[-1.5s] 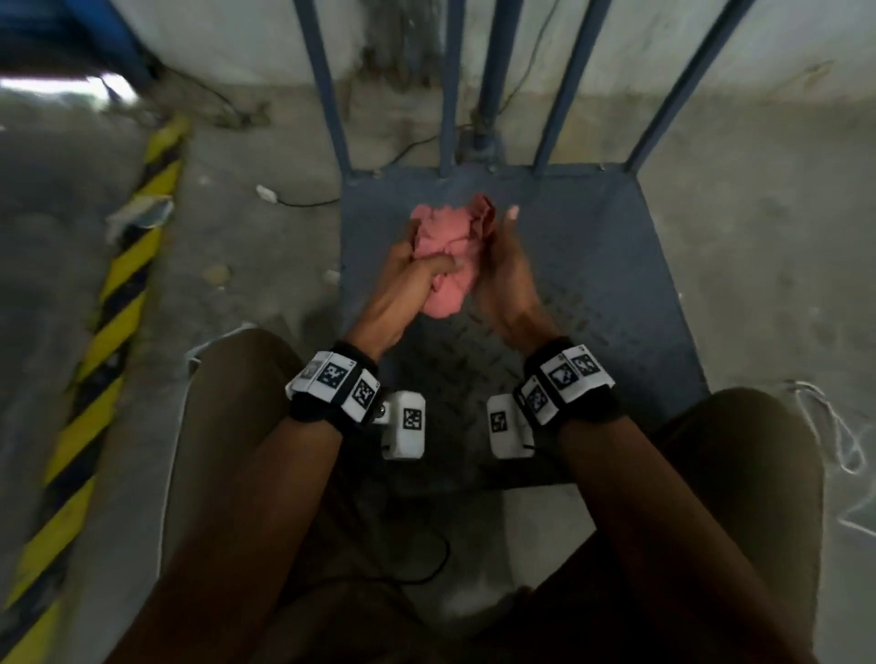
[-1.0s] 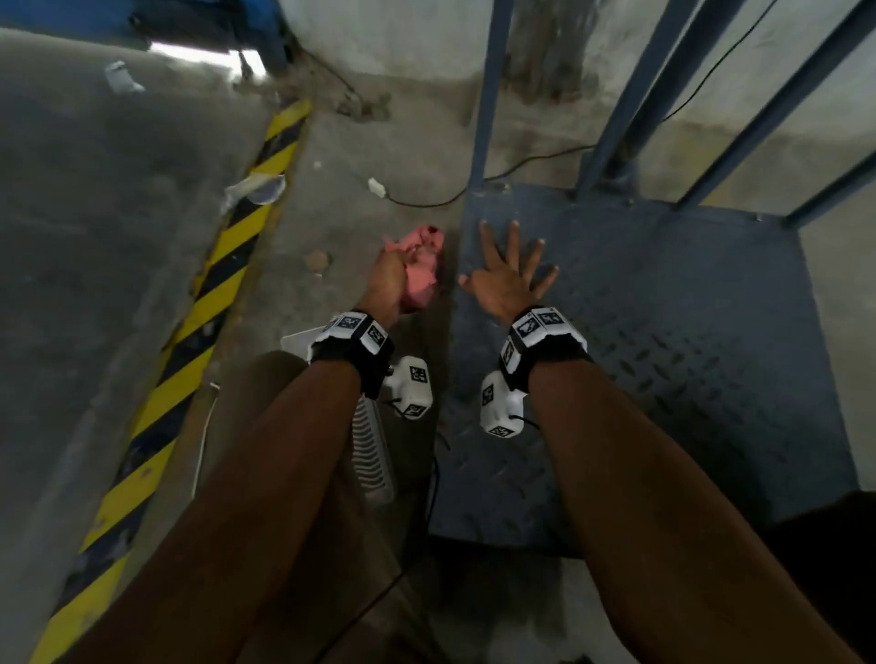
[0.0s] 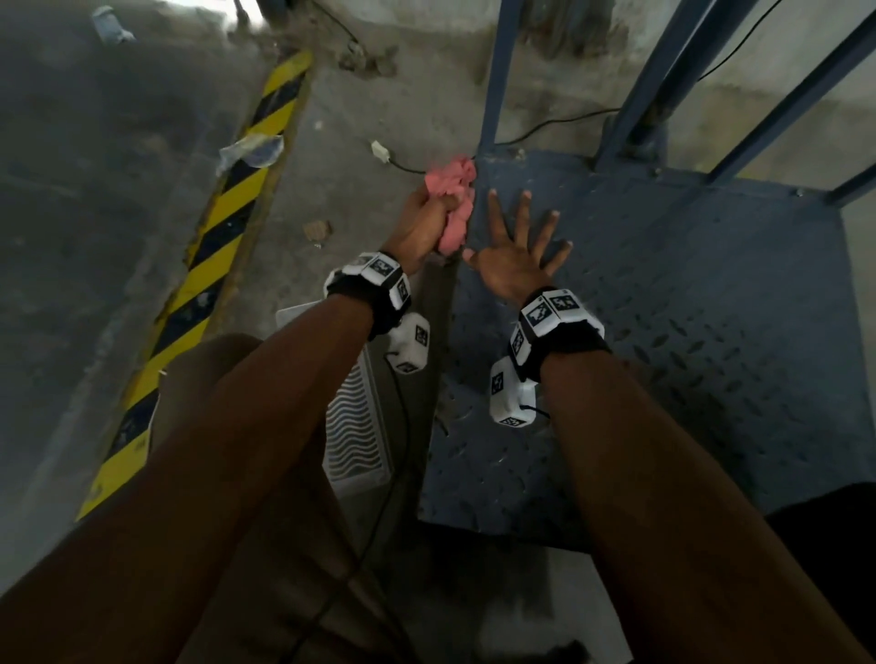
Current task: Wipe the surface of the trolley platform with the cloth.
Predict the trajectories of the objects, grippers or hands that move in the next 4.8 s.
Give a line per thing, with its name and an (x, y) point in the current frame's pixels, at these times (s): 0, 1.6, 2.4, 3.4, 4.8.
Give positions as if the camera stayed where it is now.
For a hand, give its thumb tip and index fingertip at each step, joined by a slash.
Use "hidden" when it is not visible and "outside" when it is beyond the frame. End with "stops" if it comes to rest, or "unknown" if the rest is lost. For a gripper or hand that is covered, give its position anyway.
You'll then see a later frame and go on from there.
pink cloth: (453, 200) (406, 463) (403, 482) (403, 434) outside
left hand: (456, 202)/(463, 191) (420, 412)/(422, 450) (423, 433)/(416, 450) (425, 393)/(427, 413) (783, 388)/(837, 277)
right hand: (460, 248)/(494, 195) (457, 294)/(489, 256) (456, 294)/(488, 255) (460, 327)/(480, 276) outside

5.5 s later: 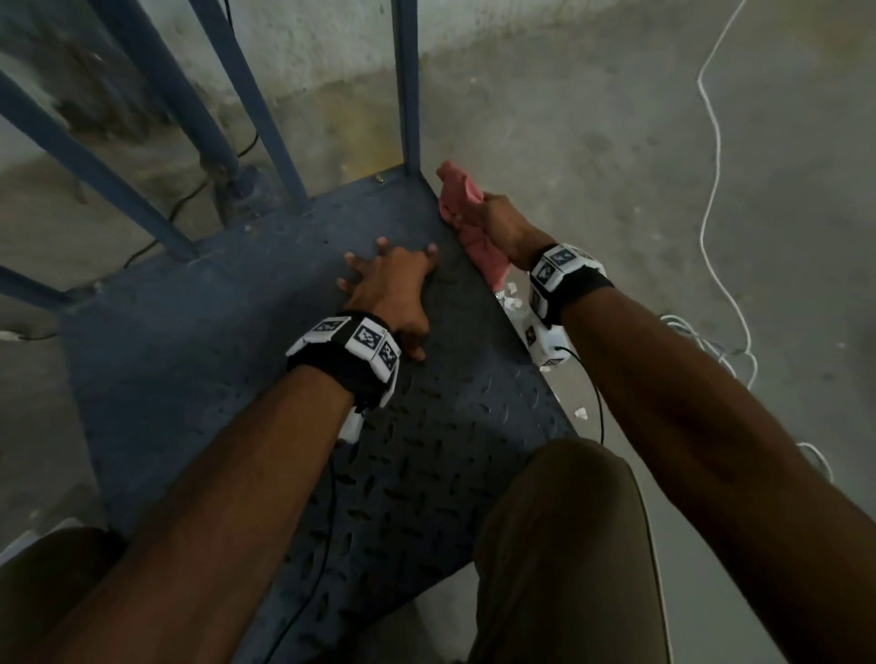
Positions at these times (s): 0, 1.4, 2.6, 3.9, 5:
pink cloth: (469, 223) (506, 288) (547, 386) (473, 535) (546, 521)
left hand: (422, 349)/(434, 241) (423, 362)/(436, 247) (423, 417)/(424, 379) (434, 479)/(435, 447) (450, 489)/(450, 451)
right hand: (451, 196)/(450, 192) (501, 300)/(488, 285) (548, 412)/(551, 383) (466, 543)/(509, 496) (577, 515)/(577, 519)

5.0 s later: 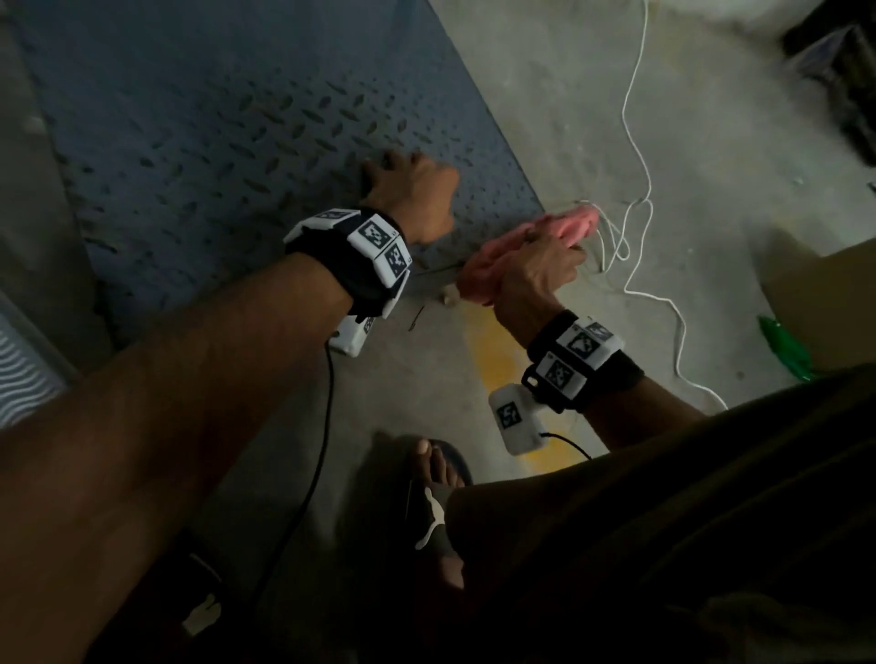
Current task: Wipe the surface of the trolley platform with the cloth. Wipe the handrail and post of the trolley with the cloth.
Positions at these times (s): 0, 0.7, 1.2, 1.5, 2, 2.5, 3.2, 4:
pink cloth: (517, 249) outside outside outside outside outside outside hidden
left hand: (440, 207)/(439, 187) outside outside outside outside outside outside unknown
right hand: (546, 231)/(544, 242) outside outside outside outside outside outside unknown

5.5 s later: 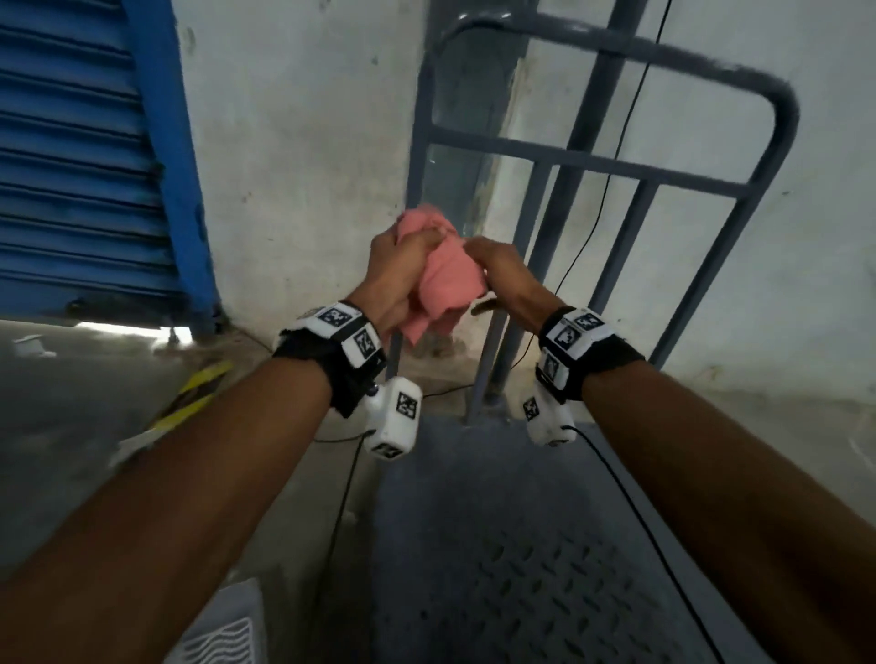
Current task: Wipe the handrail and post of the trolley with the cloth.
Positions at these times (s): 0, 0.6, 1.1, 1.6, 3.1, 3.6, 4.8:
pink cloth: (441, 274) (392, 244) (419, 228) (416, 222) (428, 211) (426, 215) (422, 246)
left hand: (446, 240)/(446, 235) (375, 189)/(377, 196) (420, 159)/(440, 198) (418, 160)/(427, 171) (454, 180)/(443, 187) (450, 193)/(442, 186) (427, 239)/(433, 218)
right hand: (466, 252)/(459, 265) (498, 200)/(549, 200) (514, 201)/(514, 221) (515, 210)/(516, 226) (509, 185)/(525, 185) stops

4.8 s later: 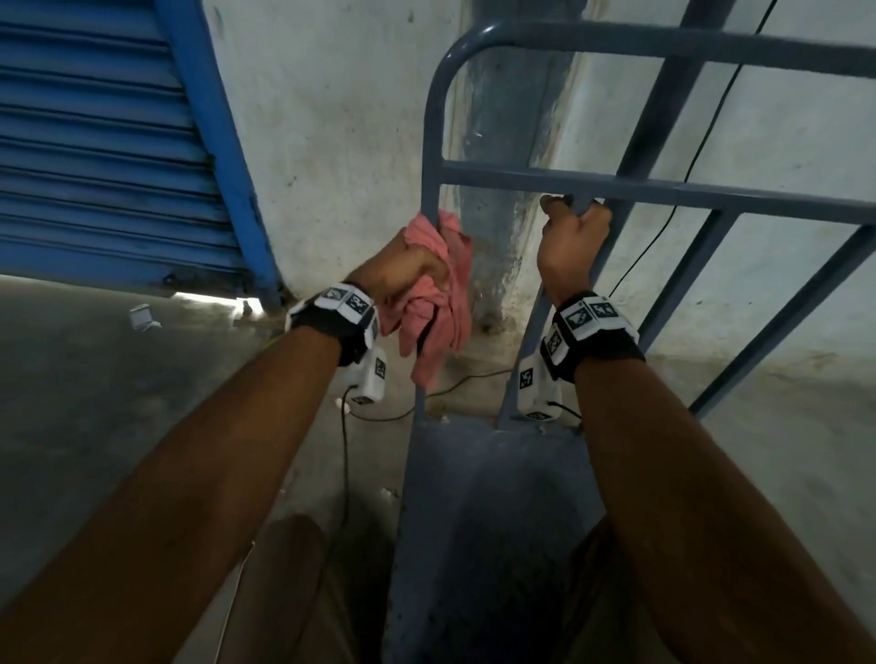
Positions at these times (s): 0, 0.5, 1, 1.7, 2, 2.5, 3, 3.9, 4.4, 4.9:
pink cloth: (437, 290) (432, 262) (428, 207) (426, 266) (426, 228) (426, 268) (436, 289) (437, 338) (439, 363) (436, 374)
left hand: (443, 281)/(449, 260) (463, 242)/(440, 232) (458, 192)/(427, 177) (452, 260)/(434, 252) (457, 217)/(408, 177) (454, 258)/(428, 237) (444, 274)/(429, 254) (451, 313)/(447, 284) (445, 340)/(446, 323) (444, 357)/(442, 342)
right hand: (542, 202)/(560, 218) (543, 201)/(562, 221) (544, 203)/(564, 223) (544, 202)/(564, 223) (544, 201)/(566, 221) (545, 198)/(565, 219) (546, 198)/(564, 221) (545, 200)/(562, 221) (536, 240)/(541, 265) (515, 312)/(518, 338)

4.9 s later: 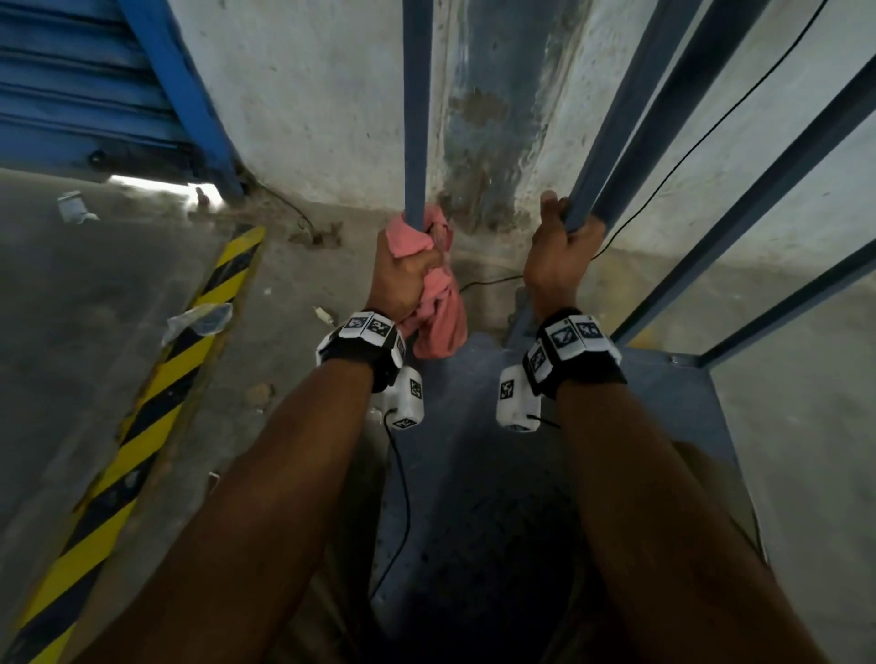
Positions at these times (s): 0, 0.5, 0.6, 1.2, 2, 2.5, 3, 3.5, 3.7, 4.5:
pink cloth: (431, 281) (436, 320) (433, 316) (448, 263) (433, 264) (455, 171) (419, 148) (442, 207) (443, 84) (464, 122)
left hand: (442, 258)/(440, 236) (436, 296)/(439, 286) (434, 314)/(433, 299) (445, 247)/(449, 247) (443, 216)/(443, 194) (458, 104)/(461, 78) (455, 93)/(464, 62) (458, 122)/(464, 80) outside (455, 12)/outside
right hand: (544, 193)/(549, 230) (550, 193)/(552, 230) (550, 196)/(552, 231) (547, 199)/(548, 229) (550, 196)/(547, 231) (552, 198)/(550, 229) (601, 27)/(618, 62) (612, 24)/(627, 71) (605, 28)/(619, 71) (612, 23)/(621, 68)

